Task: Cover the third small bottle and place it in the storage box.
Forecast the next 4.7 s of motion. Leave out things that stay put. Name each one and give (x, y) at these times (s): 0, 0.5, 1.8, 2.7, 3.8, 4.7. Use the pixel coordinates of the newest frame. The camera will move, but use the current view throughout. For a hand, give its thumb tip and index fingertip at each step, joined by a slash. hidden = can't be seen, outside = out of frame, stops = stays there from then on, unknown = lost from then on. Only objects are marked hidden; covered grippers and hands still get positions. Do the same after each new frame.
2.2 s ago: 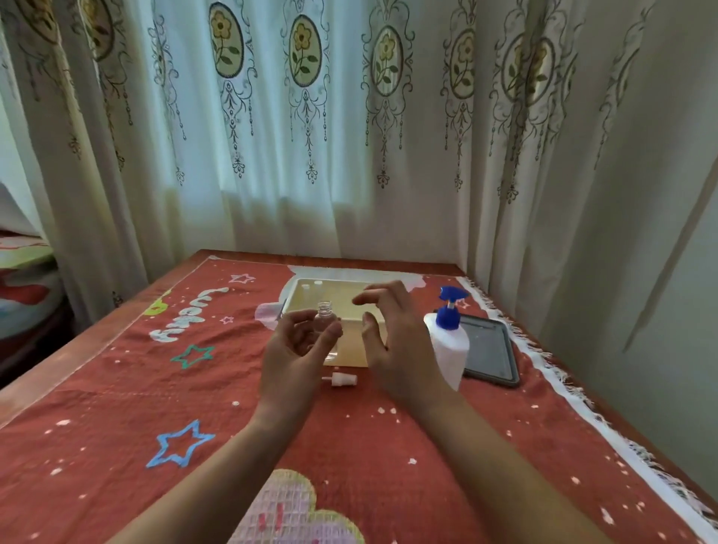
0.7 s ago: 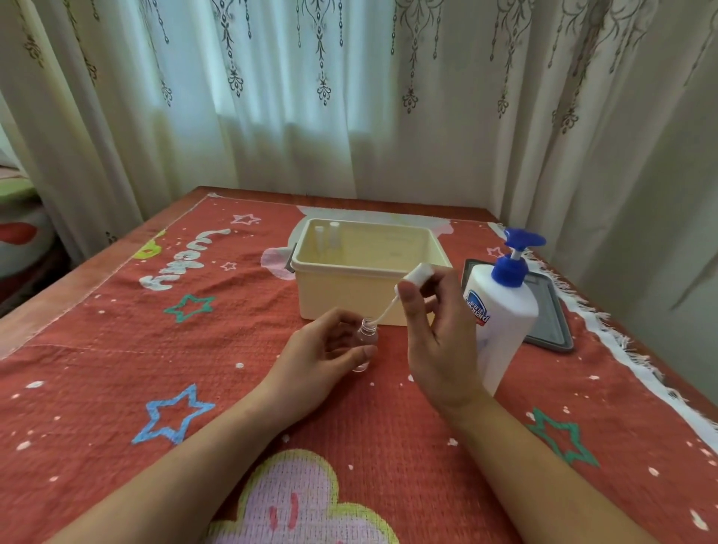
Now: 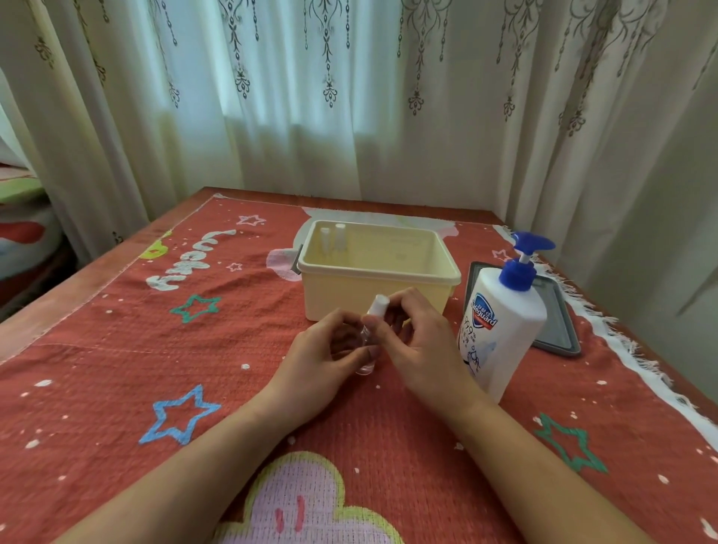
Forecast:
right hand: (367, 317)/(377, 315) (364, 322)/(379, 321) (358, 324)/(377, 317) (361, 325)/(378, 318) (366, 321)/(364, 309) (364, 322)/(366, 318)

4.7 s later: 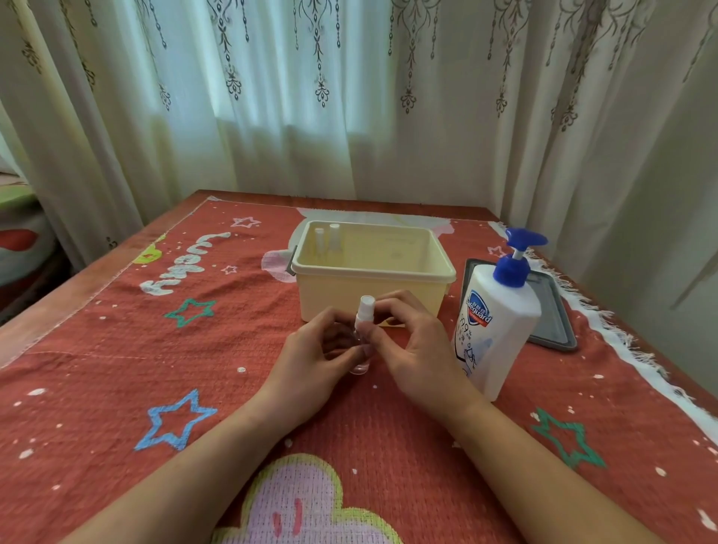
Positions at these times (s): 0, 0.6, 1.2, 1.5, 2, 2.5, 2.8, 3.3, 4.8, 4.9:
small clear bottle: (361, 352) (361, 354) (359, 352) (360, 354) (360, 353) (358, 349) (349, 329) (351, 329) (351, 248) (347, 248)
white spray cap with tube: (366, 310) (370, 311) (367, 310) (368, 311) (368, 312) (376, 308) (391, 305) (394, 308) (354, 229) (350, 230)
left hand: (371, 349)/(366, 328) (371, 350)/(366, 330) (371, 349)/(365, 329) (371, 349)/(366, 330) (372, 349)/(365, 332) (378, 348)/(363, 333) (376, 329)/(377, 324) (370, 329)/(375, 323) (296, 310)/(298, 293) (298, 309)/(298, 293)
right hand: (359, 322)/(361, 318) (358, 324)/(371, 318) (359, 325)/(361, 315) (358, 327)/(365, 320) (359, 324)/(366, 318) (360, 318)/(371, 324) (374, 306)/(372, 319) (374, 305)/(373, 319) (349, 232)/(355, 240) (344, 236)/(351, 246)

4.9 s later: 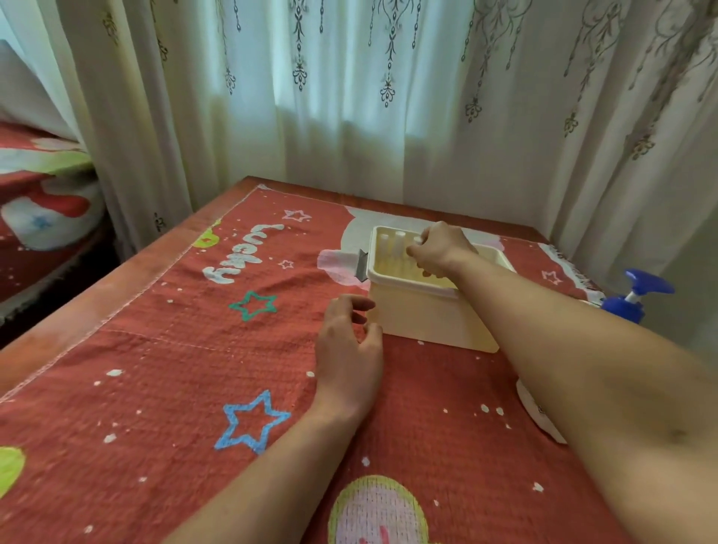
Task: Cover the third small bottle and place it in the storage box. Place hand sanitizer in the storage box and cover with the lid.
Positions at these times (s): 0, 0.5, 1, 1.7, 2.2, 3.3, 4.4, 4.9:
white hand sanitizer bottle with blue pump: (581, 368) (581, 368) (581, 368) (577, 355) (478, 363) (472, 202) hidden hidden
left hand: (371, 319)/(373, 303) (376, 325)/(380, 306) (379, 334)/(396, 315) (396, 336)/(416, 324) (483, 377)/(479, 362) (395, 335)/(393, 267) (395, 336)/(395, 269) (398, 340)/(392, 264)
right hand: (412, 246)/(416, 256) (450, 245)/(441, 244) (505, 331)/(502, 314) (576, 309)/(647, 287) (548, 310)/(553, 287) (459, 189)/(511, 122) (404, 272)/(397, 281) (486, 246)/(477, 239)

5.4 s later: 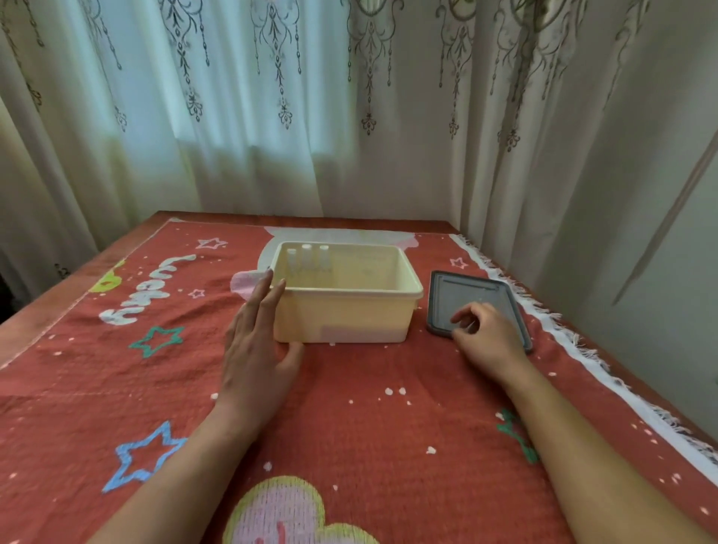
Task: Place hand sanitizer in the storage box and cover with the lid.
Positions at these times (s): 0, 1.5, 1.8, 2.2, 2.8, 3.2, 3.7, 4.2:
gray plastic box lid: (475, 307) (456, 215) (374, 237) (343, 238) (344, 264) stops
left hand: (299, 338)/(280, 278) (281, 328)/(273, 286) (264, 249)/(260, 226) (278, 235)/(264, 214) (287, 268)/(284, 258) (285, 265)/(281, 243) (281, 264)/(271, 247) (289, 266)/(288, 274)
right hand: (455, 333)/(453, 324) (493, 259)/(514, 256) (447, 228)/(467, 222) (395, 228)/(415, 207) (397, 257)/(396, 249) (403, 266)/(399, 253) stops

